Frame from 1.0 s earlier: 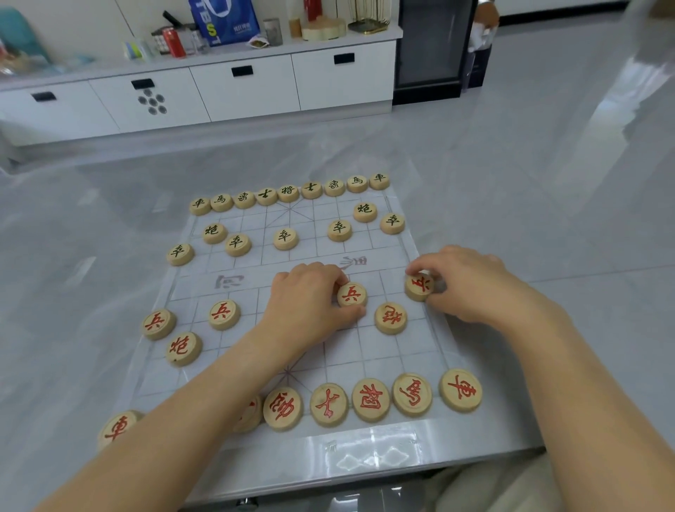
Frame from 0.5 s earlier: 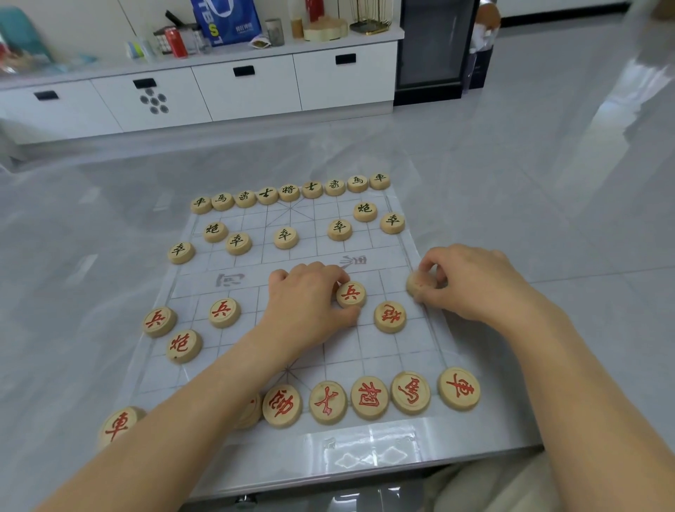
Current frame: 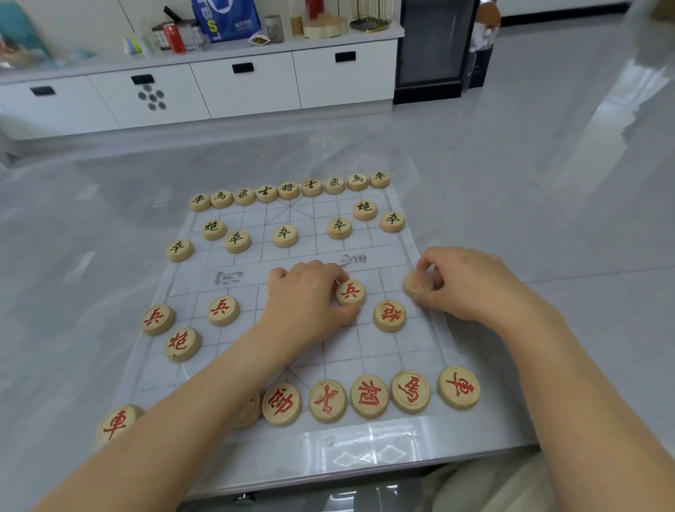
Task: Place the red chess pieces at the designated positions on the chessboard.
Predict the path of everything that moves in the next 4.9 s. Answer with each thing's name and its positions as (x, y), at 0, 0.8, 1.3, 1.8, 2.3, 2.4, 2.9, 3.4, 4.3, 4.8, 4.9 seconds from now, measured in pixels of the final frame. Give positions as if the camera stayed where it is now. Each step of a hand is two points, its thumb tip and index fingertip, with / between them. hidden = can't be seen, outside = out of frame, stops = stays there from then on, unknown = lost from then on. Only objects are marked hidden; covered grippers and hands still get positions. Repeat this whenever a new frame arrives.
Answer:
wooden red chariot piece (車): (117, 424) (117, 424) (117, 424) (117, 424) (118, 425) (118, 426) (119, 426) (132, 420) (141, 417) stops
left hand: (360, 299)/(349, 276) (378, 315)/(374, 273) (369, 317)/(367, 282) (348, 329)/(344, 302) (227, 350)/(223, 332) (177, 369)/(170, 354) (123, 457)/(129, 390) (117, 444)/(129, 404) (123, 442)/(128, 402) (125, 449)/(119, 384) (116, 453)/(119, 385)
right hand: (409, 285)/(415, 265) (384, 324)/(372, 296) (376, 335)/(382, 296) (381, 326)/(387, 302) (370, 332)/(380, 283) (363, 328)/(368, 283) (193, 463)/(217, 397) (154, 431)/(147, 389) (143, 470)/(186, 366) (184, 445)/(190, 382) (186, 438)/(195, 387)

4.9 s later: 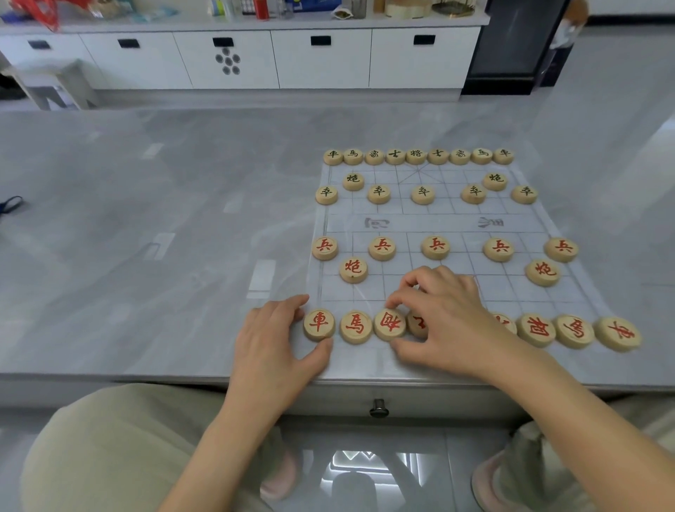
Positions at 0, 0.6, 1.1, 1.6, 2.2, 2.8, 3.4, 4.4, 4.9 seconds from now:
wooden red elephant piece (相): (389, 324) (390, 325) (392, 325) (391, 326) (391, 326) (391, 326) (394, 323) (415, 322) (415, 322)
left hand: (330, 340)/(310, 293) (331, 342)/(311, 294) (332, 341)/(314, 297) (354, 344)/(335, 294) (365, 338)/(349, 309) (396, 343)/(372, 299) (403, 337)/(379, 306) (446, 333)/(418, 301) (531, 348)/(488, 299)
right hand: (384, 338)/(380, 303) (386, 339)/(376, 305) (381, 341)/(388, 313) (400, 347)/(397, 286) (429, 340)/(417, 306) (457, 344)/(442, 290) (470, 341)/(448, 300) (478, 343)/(456, 290) (533, 354)/(502, 301)

